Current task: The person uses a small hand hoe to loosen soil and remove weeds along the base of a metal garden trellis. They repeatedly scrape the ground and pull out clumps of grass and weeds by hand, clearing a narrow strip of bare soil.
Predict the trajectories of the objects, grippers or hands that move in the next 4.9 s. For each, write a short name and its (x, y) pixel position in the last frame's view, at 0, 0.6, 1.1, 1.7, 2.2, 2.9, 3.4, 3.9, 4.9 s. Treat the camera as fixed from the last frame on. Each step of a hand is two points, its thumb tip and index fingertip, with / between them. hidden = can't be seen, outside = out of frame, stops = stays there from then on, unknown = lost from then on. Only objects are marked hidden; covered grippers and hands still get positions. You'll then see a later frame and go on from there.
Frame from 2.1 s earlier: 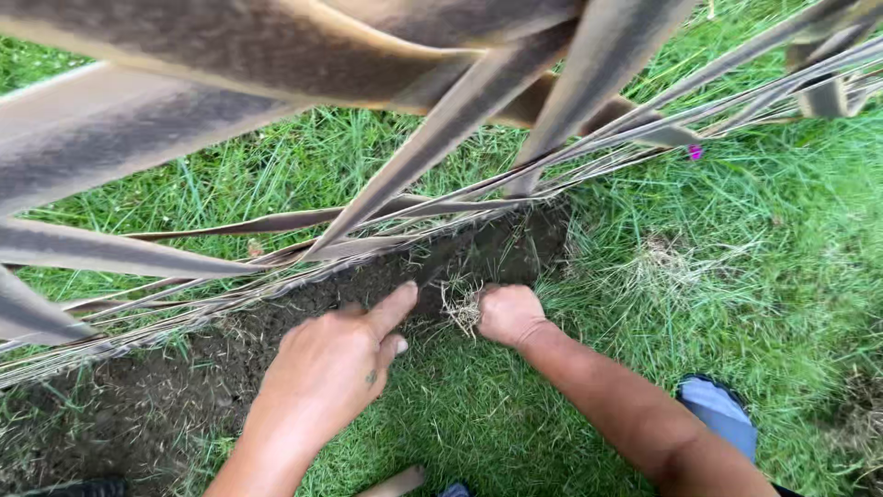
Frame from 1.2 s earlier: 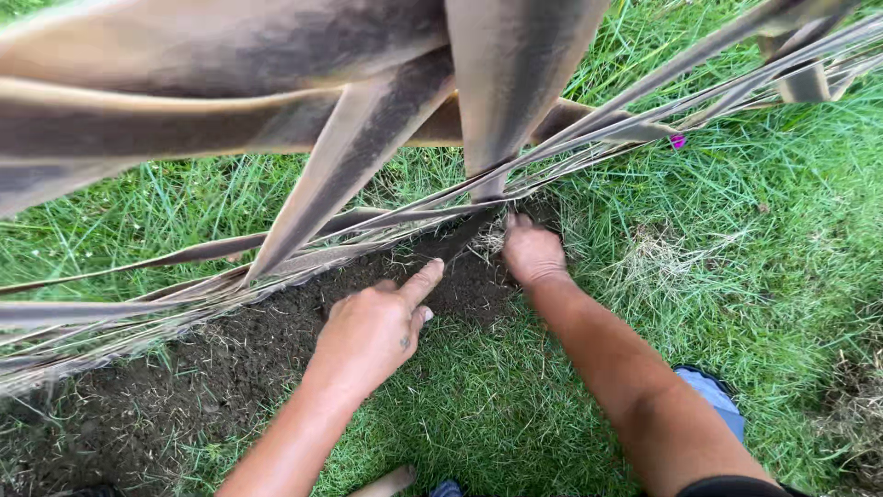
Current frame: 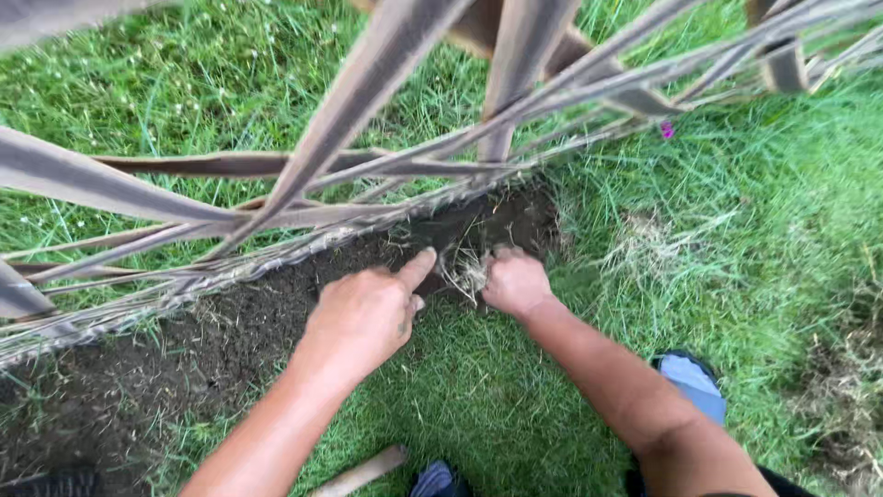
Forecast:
small hand hoe with wooden handle: (433, 253) (417, 273) (293, 334) (333, 328) (333, 318) (261, 343) (267, 343) (248, 388) (246, 408)
bunch of dry grass and weeds: (468, 273) (488, 271) (421, 253) (435, 251) (448, 222) (407, 254) (405, 248) (459, 221) (473, 225)
left hand: (408, 309)/(422, 261) (399, 300)/(430, 270) (306, 374)/(316, 325) (340, 362)/(350, 316) (350, 337)/(356, 322) (300, 373)/(287, 329) (289, 343)/(288, 322) (280, 392)/(281, 364) (290, 404)/(248, 382)
right hand: (488, 294)/(492, 281) (511, 275)/(508, 263) (427, 275)/(441, 224) (450, 259)/(443, 227) (452, 236)/(462, 234) (411, 272)/(412, 249) (411, 263)/(417, 256) (453, 244)/(452, 226) (480, 242)/(490, 225)

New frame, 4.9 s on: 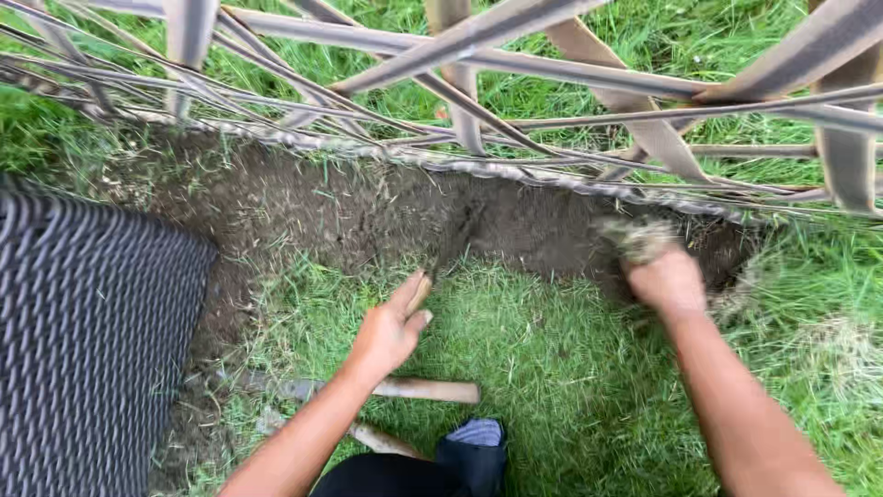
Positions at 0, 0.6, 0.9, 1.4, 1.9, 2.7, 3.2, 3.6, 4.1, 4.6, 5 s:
small hand hoe with wooden handle: (432, 273) (408, 296) (308, 298) (346, 259) stops
bunch of dry grass and weeds: (640, 240) (619, 244) (671, 248) (661, 311) (653, 297) (566, 227) (653, 245) (624, 265) (615, 240) (603, 272) (600, 264)
left hand: (416, 292)/(397, 252) (420, 328)/(413, 290) (344, 330)/(318, 293) (387, 186)/(364, 184) (350, 176)/(343, 185) (496, 219)/(475, 197) (487, 223)/(492, 209) (452, 182)/(444, 182) (537, 216)/(549, 206) (519, 209)/(537, 183) (516, 213)/(526, 192)
right hand: (638, 259)/(655, 249) (608, 264)/(629, 240) (657, 275)/(678, 246) (640, 322)/(681, 304) (631, 312)/(656, 287) (565, 246)/(581, 211) (628, 269)/(657, 263) (610, 280)/(648, 251) (611, 273)/(645, 246) (597, 290)/(626, 252) (599, 291)/(624, 251)

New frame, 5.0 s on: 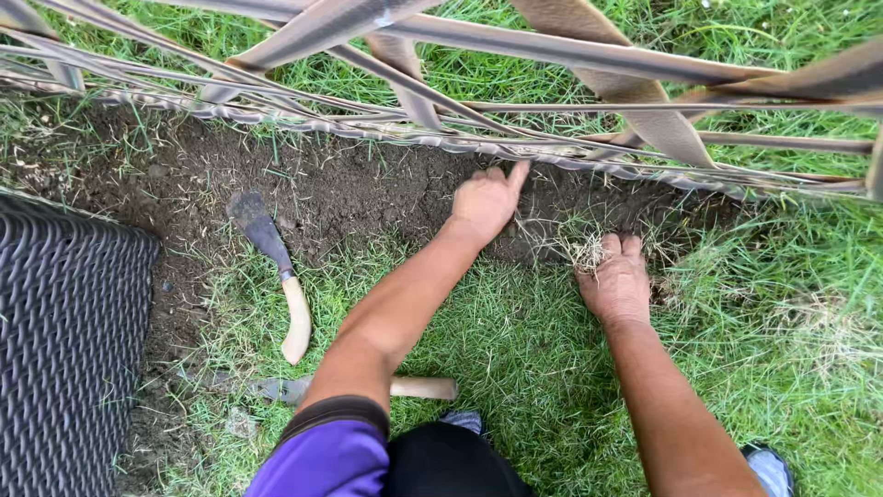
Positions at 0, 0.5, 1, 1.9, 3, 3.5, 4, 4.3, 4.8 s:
bunch of dry grass and weeds: (584, 250) (586, 249) (584, 259) (602, 257) (637, 247) (673, 231) (647, 245) (666, 250) (662, 248)
left hand: (498, 192)/(510, 170) (526, 228)/(519, 215) (504, 179)/(498, 179) (376, 147)/(306, 129) (544, 224)/(547, 206) (334, 162)/(324, 140) (415, 173)/(409, 165) (375, 171)/(366, 167) (368, 153)/(362, 152)
right hand: (580, 279)/(609, 238) (578, 278)/(608, 242) (580, 278)/(613, 240) (594, 278)/(632, 240) (619, 262)/(645, 243) (644, 246)/(661, 232) (624, 265)/(649, 252) (632, 271)/(663, 265) (628, 267)/(653, 263)

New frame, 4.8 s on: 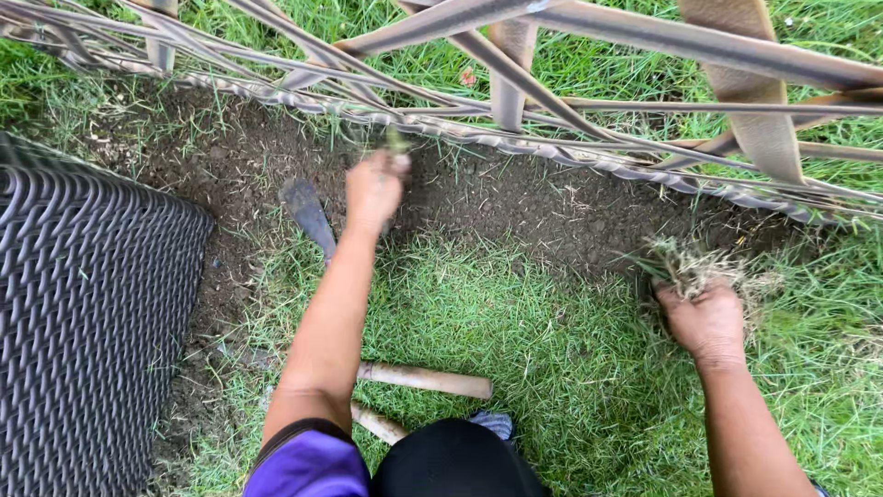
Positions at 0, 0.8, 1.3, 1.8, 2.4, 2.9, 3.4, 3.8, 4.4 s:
small hand hoe with wooden handle: (331, 257) (331, 257) (318, 259) (401, 257) (438, 256) (386, 252) (354, 233) (323, 228) (436, 278)
bunch of dry grass and weeds: (693, 269) (646, 199) (666, 276) (652, 279) (654, 284) (656, 286) (661, 285) (653, 296) (701, 280)
left hand: (403, 167)/(396, 165) (512, 248)/(525, 216) (341, 283)/(316, 284) (408, 253)/(393, 238) (444, 265)/(429, 252) (391, 261)/(377, 241) (337, 250)/(338, 216) (319, 265)/(311, 241) (421, 305)/(421, 263)
right hand: (658, 286)/(684, 284) (623, 228)/(646, 203) (629, 299)/(675, 280) (627, 308)/(652, 281) (628, 311)/(655, 280) (634, 313)/(664, 278) (639, 313)/(667, 284) (634, 321)/(666, 292) (671, 294)/(693, 272)

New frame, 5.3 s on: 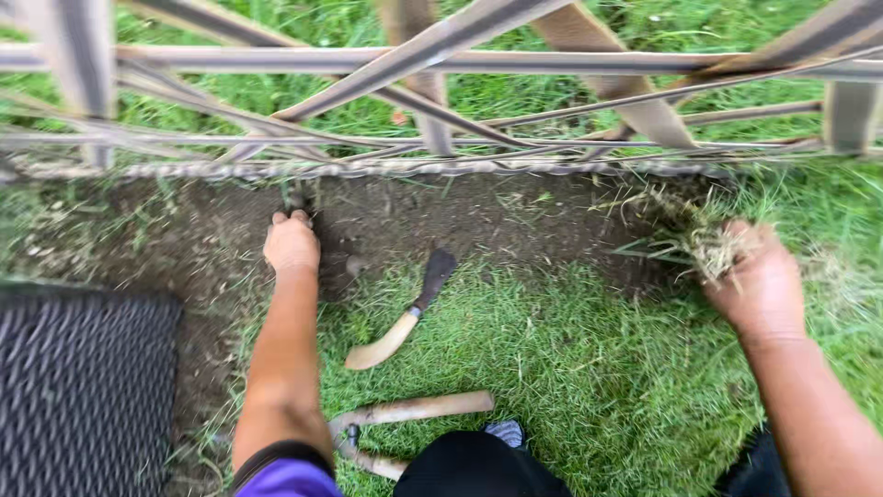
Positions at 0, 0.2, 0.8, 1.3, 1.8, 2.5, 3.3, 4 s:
small hand hoe with wooden handle: (415, 311) (415, 311) (398, 315) (466, 268) (572, 244) (634, 227) (772, 257) outside
bunch of dry grass and weeds: (706, 242) (715, 226) (592, 252) (769, 266) (704, 244) (783, 193) outside outside
left hand: (309, 223)/(309, 220) (411, 228)/(418, 222) (396, 346)/(382, 314) (466, 279)/(465, 261) (583, 274)/(580, 241) (658, 264)/(645, 225) (807, 302)/(809, 243) outside
right hand: (708, 261)/(722, 246) (701, 241)/(710, 220) (604, 246)/(594, 222) (816, 251)/(767, 233) (728, 264)/(717, 234) (765, 221)/(792, 163) outside outside

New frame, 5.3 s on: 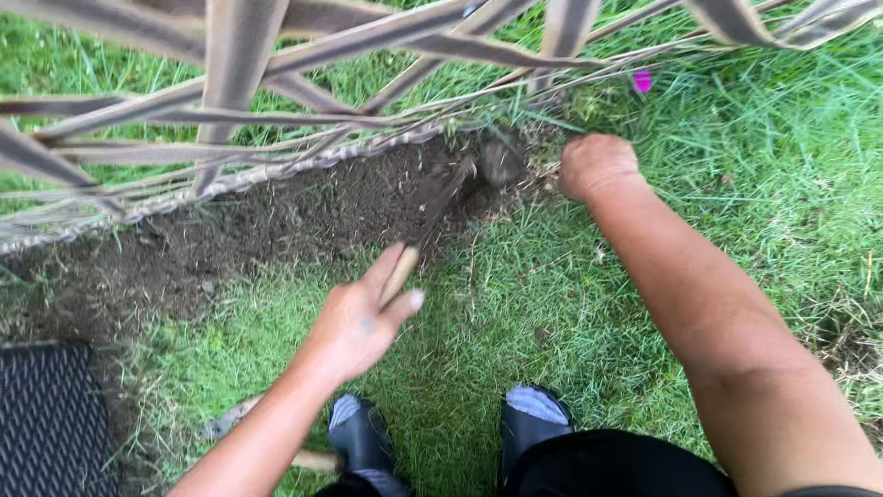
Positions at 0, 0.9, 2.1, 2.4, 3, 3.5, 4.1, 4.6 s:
small hand hoe with wooden handle: (415, 246) (459, 310) (510, 252) (482, 286) (547, 254) (518, 245) (478, 279) (561, 229)
clump of green grass with soil and roots: (568, 138) (572, 132) (554, 119) (556, 129) (564, 131) (564, 145) (602, 130) (608, 151)
left hand: (426, 295)/(404, 240) (452, 348)/(466, 286) (502, 307)/(498, 261) (479, 339)/(493, 266) (534, 297)/(535, 247) (505, 275)/(511, 225) (461, 334)/(474, 276) (539, 283)/(545, 231)
right hand: (557, 179)/(577, 160) (580, 173)/(581, 160) (546, 177)/(549, 131) (552, 155)/(551, 135) (552, 183)/(570, 120) (563, 169)/(584, 141) (616, 150)/(629, 145) (640, 167)/(649, 156)

